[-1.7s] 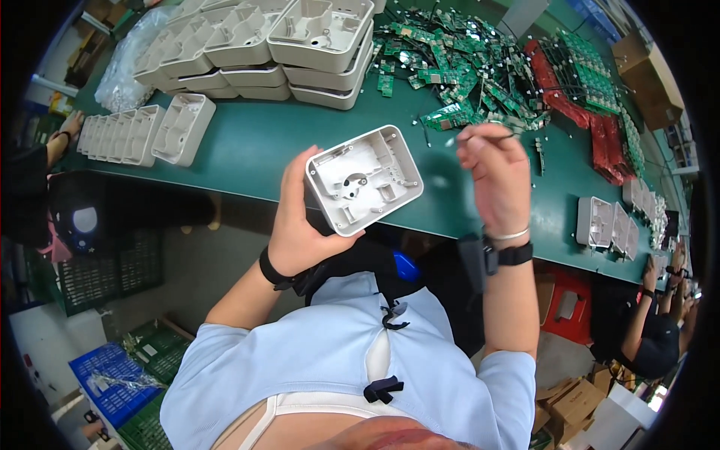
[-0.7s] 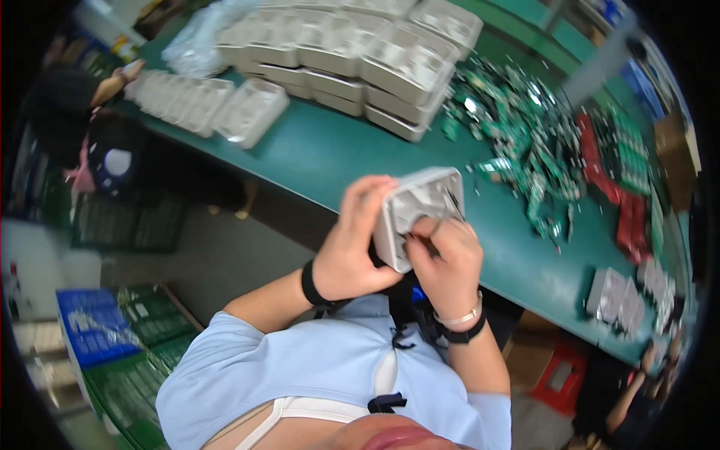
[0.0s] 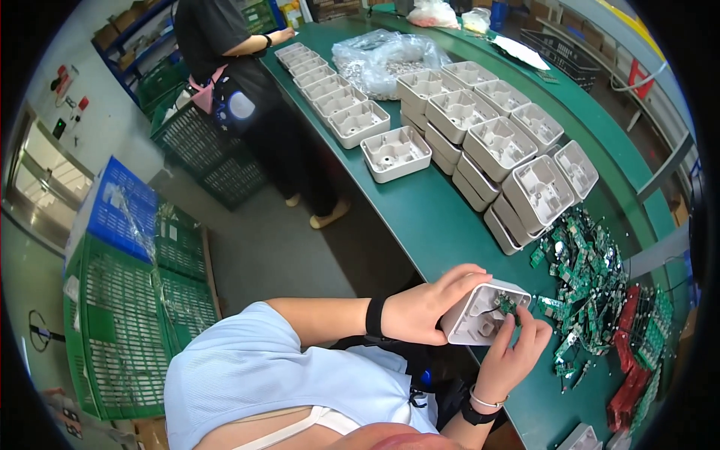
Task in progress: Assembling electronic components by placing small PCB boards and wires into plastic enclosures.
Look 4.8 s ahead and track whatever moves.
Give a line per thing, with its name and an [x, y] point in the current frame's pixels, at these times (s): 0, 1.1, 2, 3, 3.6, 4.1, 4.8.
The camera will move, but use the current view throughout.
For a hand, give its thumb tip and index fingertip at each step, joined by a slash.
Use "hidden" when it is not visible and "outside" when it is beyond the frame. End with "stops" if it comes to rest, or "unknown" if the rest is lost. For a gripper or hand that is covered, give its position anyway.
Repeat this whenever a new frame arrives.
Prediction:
white plastic enclosure: [486, 314] [479, 300] [480, 309] [490, 330] [561, 430] [570, 443] outside
green circuit board with wire: [506, 304] [495, 330] [456, 347] [458, 372] [534, 449] outside hidden
white plastic enclosure: [396, 153] [396, 153] [396, 153] [396, 153] [380, 140] [401, 220] [493, 322]
left hand: [445, 338]/[487, 274] [441, 332]/[464, 256] [440, 336]/[466, 258] [413, 279]/[430, 214] [353, 160]/[354, 146] [358, 236]/[364, 227] [444, 337]/[461, 333]
right hand: [511, 318]/[524, 307] [492, 343]/[501, 335] [448, 356]/[461, 350] [470, 376]/[473, 362] outside/[544, 446] outside [575, 377]/[583, 371]

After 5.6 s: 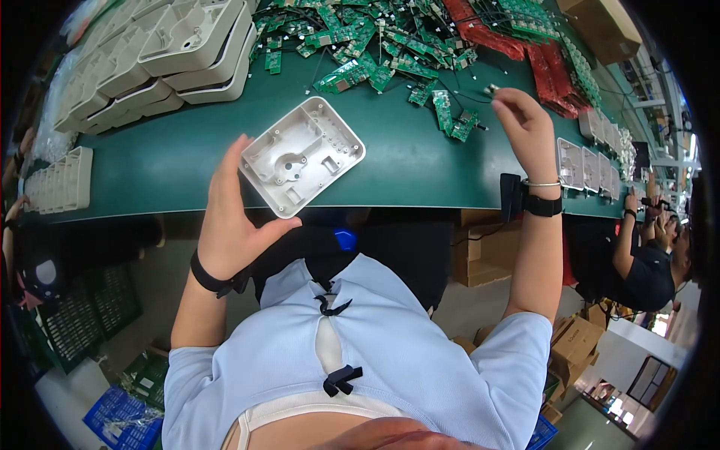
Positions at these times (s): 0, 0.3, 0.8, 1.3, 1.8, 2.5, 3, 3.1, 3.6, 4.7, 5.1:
white plastic enclosure: [302, 156] [303, 158] [298, 161] [292, 166] [283, 173] [282, 180] [275, 183] [278, 182] [274, 184] [272, 177] [277, 186]
green circuit board with wire: hidden [532, 106] [496, 95] [428, 102] [356, 120] [339, 137] [337, 143] [339, 147] [320, 149] [331, 143] [302, 175]
left hand: [291, 221]/[245, 138] [292, 223]/[239, 135] [299, 221]/[239, 134] [300, 222]/[252, 139] [309, 228]/[271, 137] [315, 239]/[269, 142] [316, 239]/[261, 144] [314, 239]/[262, 144] [314, 240]/[272, 151] [303, 237]/[258, 149] [311, 242]/[262, 153]
right hand: [498, 105]/[501, 102] [528, 109]/[533, 104] [516, 125]/[503, 118] [449, 114]/[438, 115] [346, 171]/[349, 154] [330, 172]/[339, 168] [324, 190]/[326, 183] [326, 191]/[326, 184] [325, 200]/[320, 192] [354, 162]/[358, 153] [319, 190]/[332, 180]

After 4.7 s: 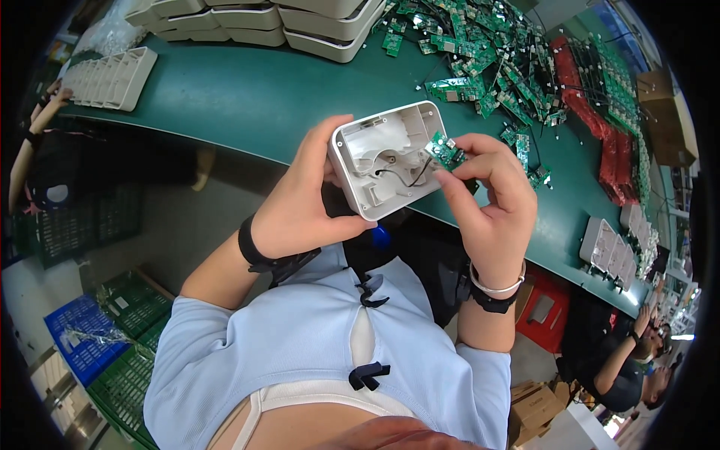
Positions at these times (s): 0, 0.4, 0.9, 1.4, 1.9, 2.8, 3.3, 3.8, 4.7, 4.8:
white plastic enclosure: [389, 160] [394, 171] [390, 171] [386, 170] [409, 176] [612, 250] [620, 249] [621, 258] stops
green circuit board with wire: [444, 151] [414, 170] [418, 218] [404, 226] [405, 239] hidden hidden [613, 279] stops
white plastic enclosure: outside outside outside outside outside outside outside [428, 191] [480, 191] [483, 194]
white plastic enclosure: hidden hidden hidden hidden outside outside outside [380, 108] [385, 117] [385, 117]
left hand: [364, 224]/[352, 121] [371, 232]/[358, 128] [368, 230]/[357, 126] [374, 226]/[359, 124] [378, 241]/[369, 130] [335, 21]/outside [310, 18]/outside [389, 245]/[372, 201] [432, 237]/[459, 196] [435, 238]/[466, 191]
right hand: [445, 174]/[456, 168] [403, 186]/[424, 183] [417, 223]/[414, 207] [412, 240]/[415, 226] [415, 235]/[408, 223] [608, 275]/[610, 269] [611, 247]/[615, 237] [546, 127]/[543, 112] [502, 223]/[509, 214] [500, 223]/[506, 215]

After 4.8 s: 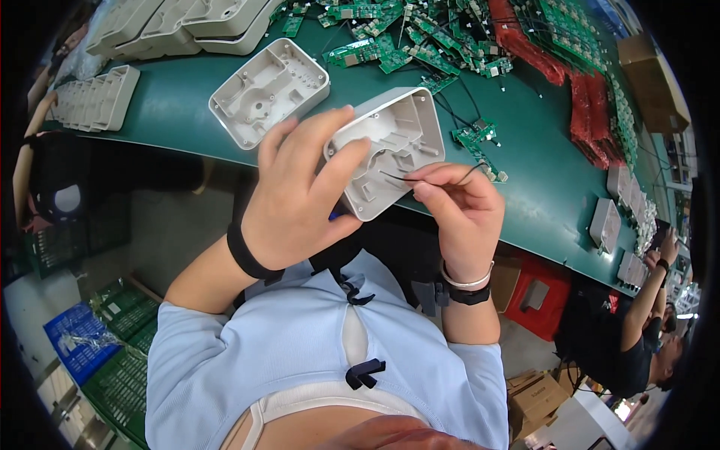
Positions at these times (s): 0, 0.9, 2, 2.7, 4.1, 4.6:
white plastic enclosure: [382, 152] [385, 158] [378, 156] [377, 161] [481, 195] [587, 203]
green circuit board with wire: [487, 166] [455, 159] [447, 141] [394, 220] [457, 261] [579, 230]
left hand: [351, 212]/[361, 152] [358, 212]/[362, 123] [353, 213]/[343, 113] [347, 215]/[345, 116] [424, 247]/[430, 130] [230, 149]/[173, 92]
right hand: [421, 187]/[426, 176] [390, 177]/[395, 175] [435, 167]/[449, 155] [400, 232]/[401, 217] [461, 253]/[462, 242] [580, 229]/[580, 223]

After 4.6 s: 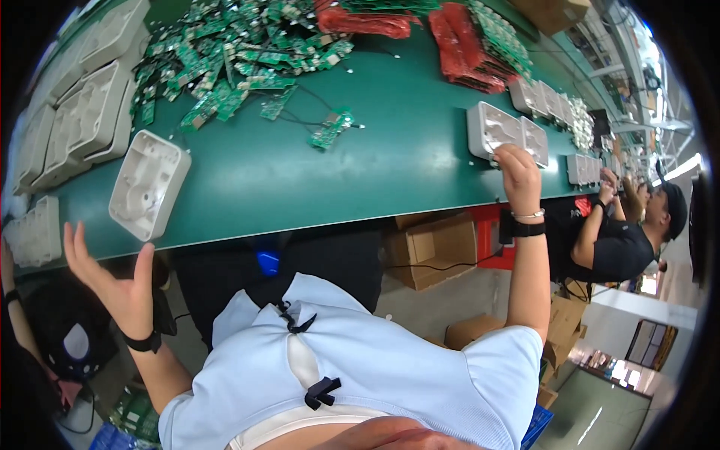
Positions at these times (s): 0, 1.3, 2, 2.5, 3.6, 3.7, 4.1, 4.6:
white plastic enclosure: [150, 184] [213, 200] [224, 203] [227, 207] [245, 205] [247, 204] [253, 202] [254, 202]
green circuit board with wire: hidden [366, 120] [366, 120] [348, 91] [315, 160] [321, 168] [269, 156] [262, 165]
green circuit board with wire: [277, 102] [426, 116] [384, 121] stops
left hand: [139, 243]/[78, 219] [208, 263]/[153, 196] [219, 265]/[163, 196] [225, 267]/[170, 197] [259, 266]/[192, 192] [262, 266]/[194, 192] stops
right hand: [500, 159]/[496, 154] [438, 120]/[422, 99] [395, 109]/[401, 93] [403, 85]/[395, 80] [265, 212]/[266, 207] [262, 219]/[263, 215] [270, 222]/[264, 212] [288, 169]/[286, 149]

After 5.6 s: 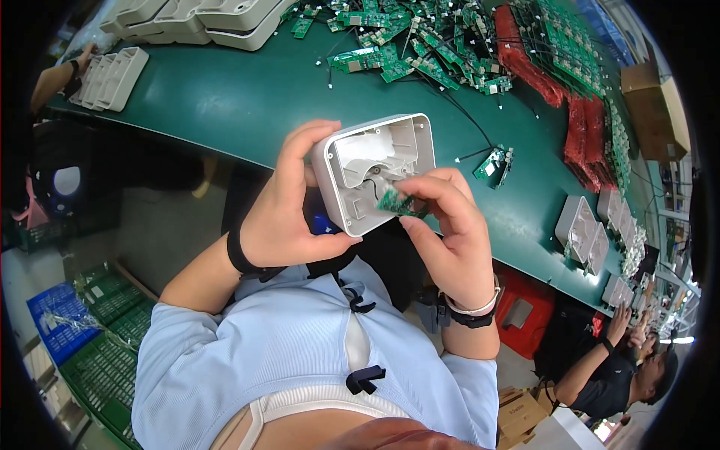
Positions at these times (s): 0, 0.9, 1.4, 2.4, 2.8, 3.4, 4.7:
white plastic enclosure: [375, 172] [373, 170] [393, 180] [551, 213] [566, 229] [581, 240] [581, 240]
green circuit board with wire: [403, 202] [381, 227] [389, 241] [543, 249] [554, 267] hidden [580, 272]
white plastic enclosure: [238, 11] [238, 11] [238, 11] [236, 7] [236, 6] [341, 166] [402, 163]
white plastic enclosure: [181, 18] [181, 18] [181, 18] [176, 12] [175, 10] [303, 89] [310, 88]
green circuit board with wire: [488, 164] [488, 164] [488, 164] [488, 164] [488, 164] [488, 164] [504, 200]
left hand: [351, 238]/[333, 125] [346, 229]/[327, 121] [341, 229]/[335, 111] unknown
right hand: [406, 227]/[401, 189] [384, 225]/[387, 207] [392, 237]/[394, 224] [532, 235]/[536, 233] [556, 254]/[559, 252] [550, 209]/[558, 190] [437, 198]/[446, 189]

